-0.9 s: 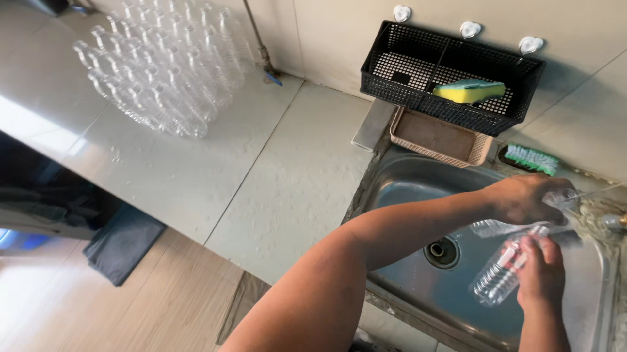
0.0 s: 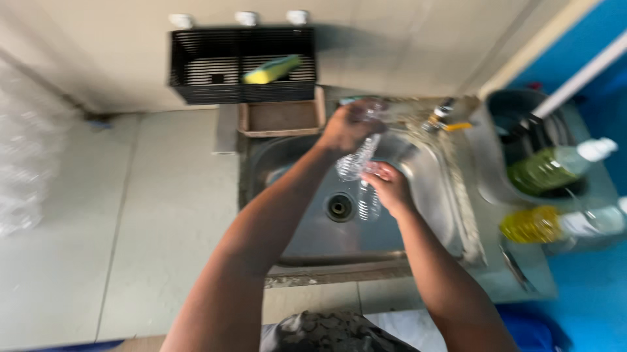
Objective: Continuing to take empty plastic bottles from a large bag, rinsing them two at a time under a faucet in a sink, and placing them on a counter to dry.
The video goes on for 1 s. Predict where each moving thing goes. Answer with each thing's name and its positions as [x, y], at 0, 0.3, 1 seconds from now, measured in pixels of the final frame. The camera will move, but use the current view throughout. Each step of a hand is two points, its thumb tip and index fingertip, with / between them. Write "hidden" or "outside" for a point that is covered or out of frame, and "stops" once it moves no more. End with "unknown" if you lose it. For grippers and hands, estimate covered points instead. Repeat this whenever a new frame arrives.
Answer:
clear ribbed plastic bottle: [369, 194] [377, 197] [376, 210]
left hand: [384, 129]/[384, 107] [375, 138]/[378, 127] [378, 150]/[377, 141]
right hand: [361, 180]/[368, 167] [370, 186]/[376, 175] [369, 198]/[375, 187]

